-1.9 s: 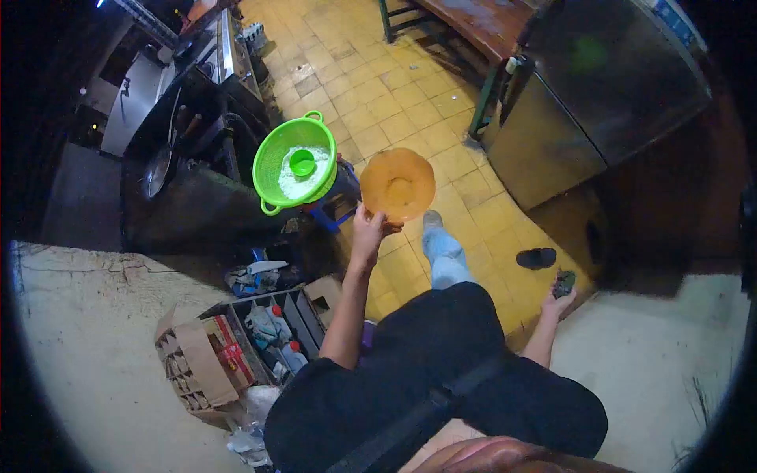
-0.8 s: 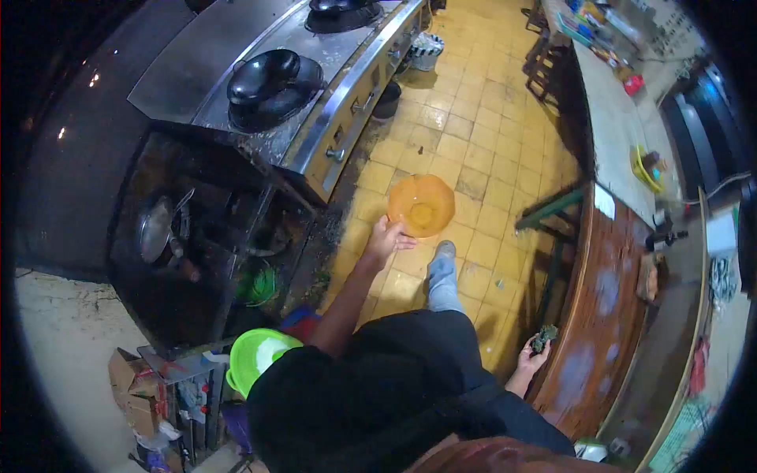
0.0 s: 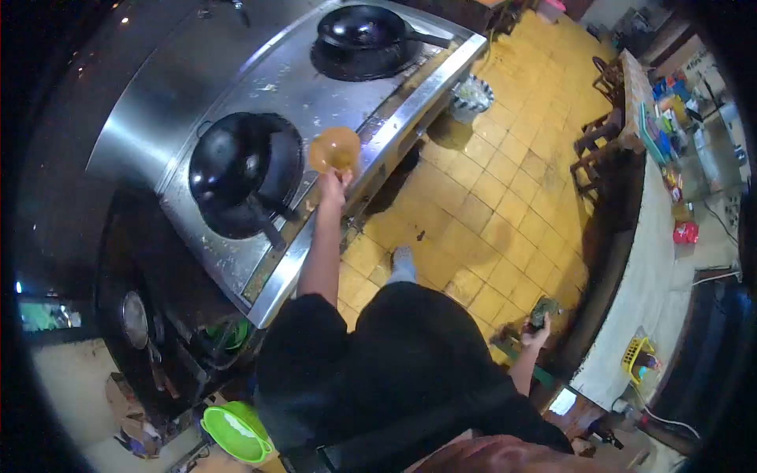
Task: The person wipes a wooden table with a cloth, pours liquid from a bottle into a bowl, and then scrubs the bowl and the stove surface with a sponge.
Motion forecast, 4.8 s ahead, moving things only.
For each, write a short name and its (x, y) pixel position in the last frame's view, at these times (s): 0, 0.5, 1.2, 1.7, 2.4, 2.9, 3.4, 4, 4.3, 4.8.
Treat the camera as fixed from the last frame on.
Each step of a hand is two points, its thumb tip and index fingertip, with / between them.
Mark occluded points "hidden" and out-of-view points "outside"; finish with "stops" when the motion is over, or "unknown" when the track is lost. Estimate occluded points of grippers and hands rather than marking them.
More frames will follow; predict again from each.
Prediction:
orange plastic bowl: (335, 151) (319, 117) (314, 110) stops
dark green scouring sponge: (543, 312) (557, 205) (458, 35) (450, 44) (437, 58) stops
metal drain strainer tube: hidden hidden hidden hidden (461, 38) (461, 37) (461, 37) (490, 36) (487, 79) (487, 89)
left hand: (339, 165)/(340, 163) (325, 124)/(328, 123) (412, 99)/(402, 105) (418, 76)/(411, 86) (420, 70)/(414, 79) (421, 74)/(414, 78) (419, 81)/(414, 81) (446, 90)/(440, 98) (504, 161)/(502, 167) (516, 180)/(516, 182)
right hand: (548, 311)/(545, 306) (556, 193)/(555, 192) (464, 39)/(462, 39) (451, 49)/(452, 50) (439, 56)/(441, 58) (458, 43)/(456, 45) (465, 37)/(461, 35) (492, 32)/(491, 30) (482, 74)/(481, 77) (492, 93)/(483, 92)

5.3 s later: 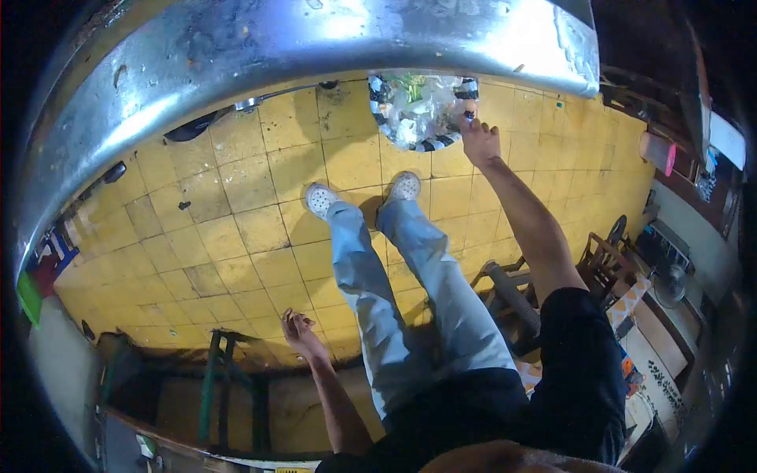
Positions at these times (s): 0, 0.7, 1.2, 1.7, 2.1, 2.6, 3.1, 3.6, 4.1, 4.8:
metal drain strainer tube: (468, 116) hidden hidden (453, 130) (469, 128) (716, 198) outside outside outside hidden
left hand: (294, 313)/(290, 306) (296, 303)/(290, 298) (305, 302)/(302, 296) (312, 308)/(308, 302) (305, 316)/(298, 308) (238, 356)/(235, 348) (189, 352)/(185, 342) (59, 294)/(63, 270) (41, 244)/(47, 235) unknown
right hand: (471, 131)/(464, 108) (474, 136)/(467, 121) (473, 136)/(471, 120) (471, 140)/(475, 128) (467, 142)/(468, 141) (693, 178)/(723, 161) outside outside outside unknown

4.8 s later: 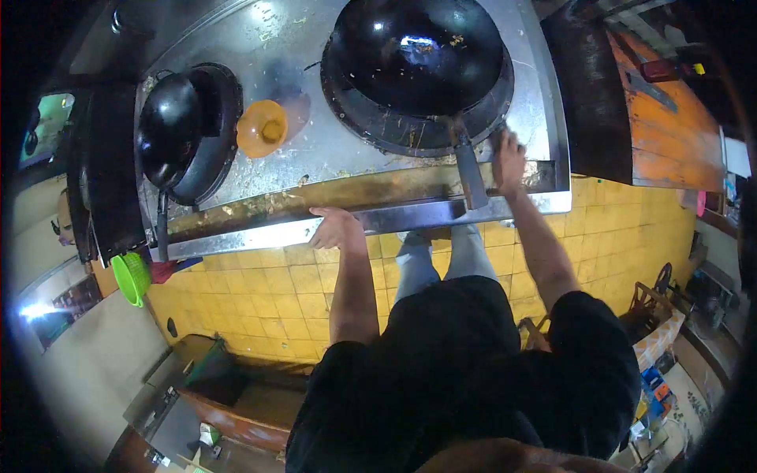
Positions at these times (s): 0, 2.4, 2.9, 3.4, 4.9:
dark green scouring sponge: (500, 134) (398, 179) (444, 176) hidden (312, 22)
right hand: (501, 148)/(506, 127) (404, 183)/(393, 167) (436, 186)/(432, 170) (462, 175)/(460, 160) (322, 10)/(302, 22)

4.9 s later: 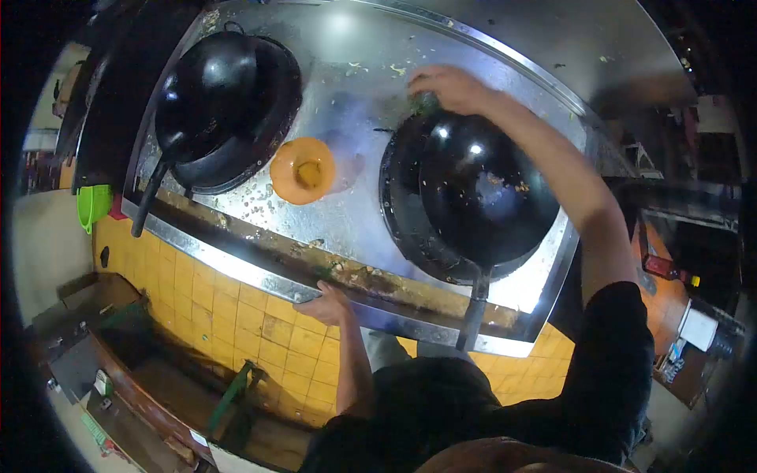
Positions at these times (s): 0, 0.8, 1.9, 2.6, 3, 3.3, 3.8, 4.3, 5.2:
dark green scouring sponge: (426, 102) (425, 105) (514, 257) (545, 224) (543, 171) (519, 268) (519, 276) (520, 304) hidden
left hand: (319, 280)/(294, 303) (317, 281)/(293, 303) (322, 277)/(304, 297) (330, 279)/(321, 300) (323, 275)/(315, 286) (314, 271)/(307, 275) (330, 285)/(313, 311) (291, 276)/(288, 266) (206, 274)/(216, 254)
right hand: (443, 96)/(418, 95) (431, 100)/(412, 101) (525, 277)/(530, 266) (577, 233)/(577, 227) (562, 188)/(571, 175) (537, 280)/(548, 271) (532, 301)/(542, 293) (523, 334)/(535, 326) (381, 332)/(398, 316)

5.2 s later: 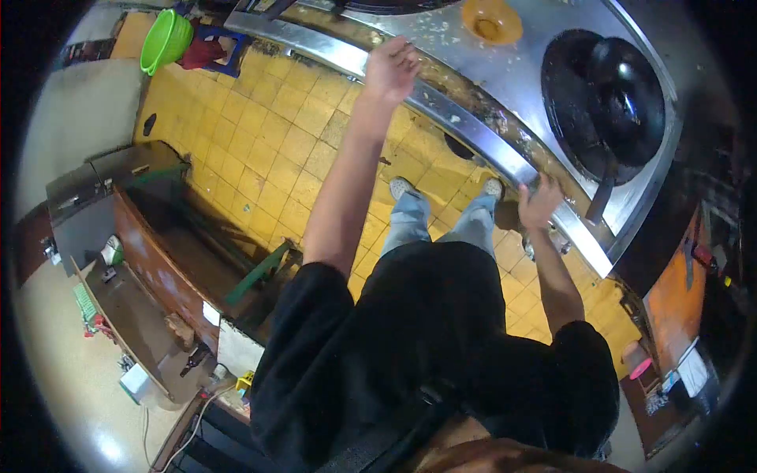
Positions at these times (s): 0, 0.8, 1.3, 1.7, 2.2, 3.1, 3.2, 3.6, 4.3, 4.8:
small dark scrap: (384, 161) (384, 161) (384, 161) (384, 161) (384, 161) (384, 161) (384, 161) (384, 161) (388, 169) (428, 208)
left hand: (399, 38)/(403, 34) (334, 288)/(338, 287) (304, 239)/(309, 239) (271, 218)/(277, 218) (214, 135)/(218, 133) (354, 169)/(357, 166) (364, 172)/(367, 167) (377, 169)/(387, 158) (387, 173)/(389, 168) (428, 213)/(430, 206)
right hand: (523, 182)/(545, 170) (369, 63)/(386, 44) (307, 41)/(320, 22) (263, 25)/(280, 13) (302, 28)/(320, 20) (392, 260)/(398, 261) (378, 254)/(382, 254) (358, 199)/(366, 201) (364, 200)/(372, 204) (366, 242)/(374, 246)

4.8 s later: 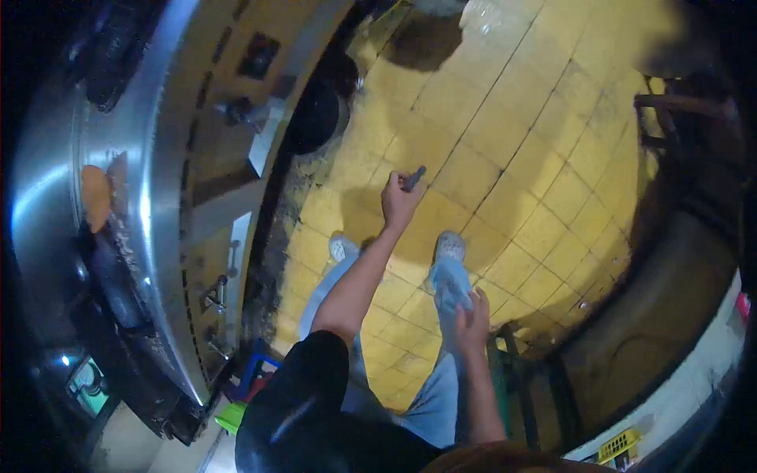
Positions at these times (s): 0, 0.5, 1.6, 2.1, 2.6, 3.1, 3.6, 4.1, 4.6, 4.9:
orange plastic bowl: (95, 197) (95, 197) (95, 197) (95, 197) (102, 189) (92, 242) (92, 285) (103, 319) (105, 319) (110, 325)
dark green scouring sponge: hidden hidden (220, 152) (158, 75) (103, 68) (142, 46) (146, 132) (136, 97) (137, 96) (187, 133)
left hand: (419, 180)/(408, 177) outside (196, 369)/(201, 365) (98, 258)/(105, 256) (102, 205)/(115, 217) (99, 261)/(103, 256) (100, 307)/(106, 302) (109, 337)/(118, 329) (112, 334)/(119, 325) (121, 343)/(122, 333)
right hand: (459, 306)/(470, 290) (521, 413)/(524, 410) (130, 213)/(120, 189) (57, 149)/(57, 140) unknown

